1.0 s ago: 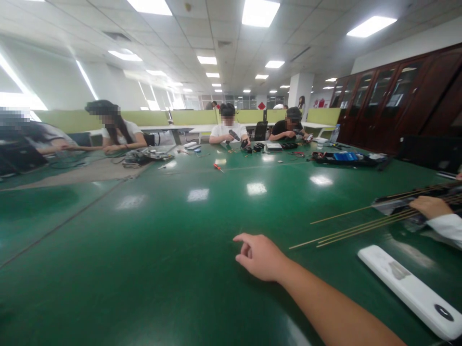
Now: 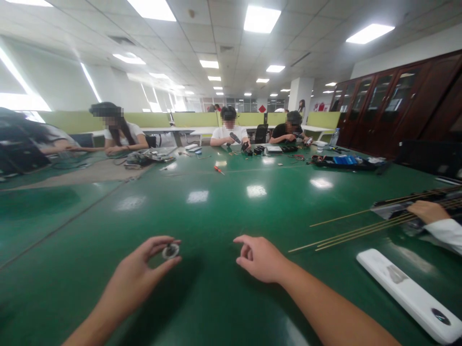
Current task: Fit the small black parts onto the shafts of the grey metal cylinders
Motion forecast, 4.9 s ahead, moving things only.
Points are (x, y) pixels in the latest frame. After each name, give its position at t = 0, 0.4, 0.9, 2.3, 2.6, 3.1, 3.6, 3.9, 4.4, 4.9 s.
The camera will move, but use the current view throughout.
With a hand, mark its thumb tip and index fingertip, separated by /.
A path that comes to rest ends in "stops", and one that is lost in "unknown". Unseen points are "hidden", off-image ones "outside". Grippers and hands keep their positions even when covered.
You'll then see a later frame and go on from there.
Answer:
grey metal cylinder with shaft: (170, 251) (223, 241) (225, 251) (225, 250) (224, 250) stops
small black spring: hidden (234, 238) (239, 250) (241, 248) (241, 248) (242, 247) (242, 247) stops
left hand: (181, 259)/(173, 243) (229, 247)/(232, 235) (230, 255)/(230, 245) (229, 256)/(230, 245) (229, 255)/(229, 245) (228, 254)/(228, 244) stops
right hand: (239, 262)/(231, 244) (240, 256)/(237, 229) (239, 259)/(235, 249) (239, 251)/(236, 251) (239, 250)/(236, 250) (239, 252)/(237, 251) (241, 250)/(238, 250) (241, 248)/(239, 249) stops

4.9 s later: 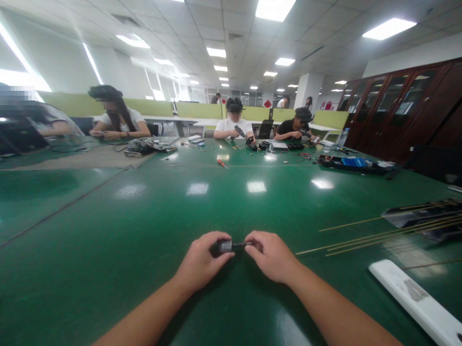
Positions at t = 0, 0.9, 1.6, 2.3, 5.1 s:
small black spring: (249, 244) (252, 242) (254, 241) (255, 241) (243, 256)
left hand: (230, 253)/(230, 241) (230, 252)/(230, 240) (230, 251)/(229, 239) (228, 251)/(229, 239) (239, 270)/(246, 248)
right hand: (248, 247)/(245, 248) (250, 245)/(247, 245) (251, 244)/(248, 244) (252, 244)/(248, 244) (243, 258)/(239, 256)

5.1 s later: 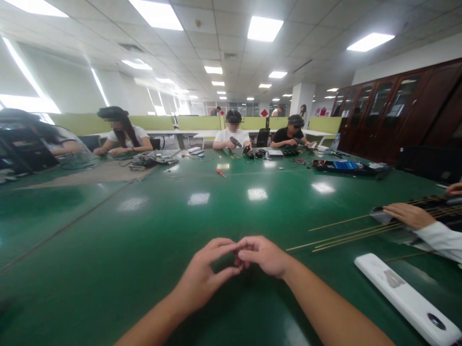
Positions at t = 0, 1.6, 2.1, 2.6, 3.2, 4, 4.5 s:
right hand: (237, 255)/(234, 254) (235, 258)/(230, 258) (234, 260)/(230, 260) (237, 254)/(234, 246) (241, 264)/(236, 237) (234, 251)/(230, 241) (233, 248)/(230, 243)

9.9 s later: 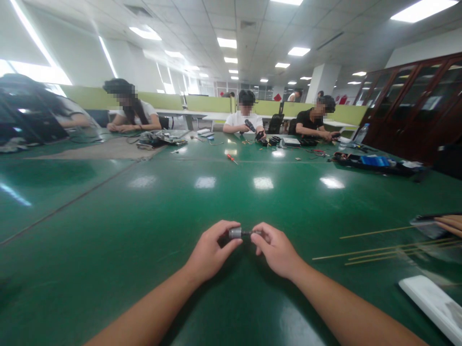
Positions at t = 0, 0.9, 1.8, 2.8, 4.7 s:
grey metal cylinder with shaft: (235, 233) (234, 232) (233, 230) (225, 223) hidden
left hand: (239, 240)/(241, 228) (238, 238)/(240, 226) (237, 237)/(239, 225) (231, 227)/(230, 222) (244, 247)/(245, 228)
right hand: (252, 235)/(251, 239) (254, 233)/(253, 237) (256, 230)/(255, 236) (261, 225)/(261, 239) (255, 238)/(244, 244)

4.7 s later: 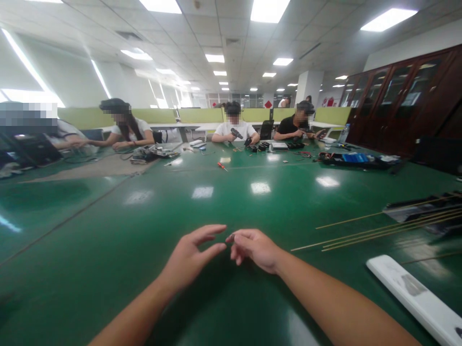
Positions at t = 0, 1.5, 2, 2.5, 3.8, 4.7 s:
right hand: (233, 236)/(226, 244) (219, 265)/(219, 258) (219, 266)/(219, 259) (227, 250)/(226, 233) (235, 240)/(232, 234) (235, 240)/(234, 236)

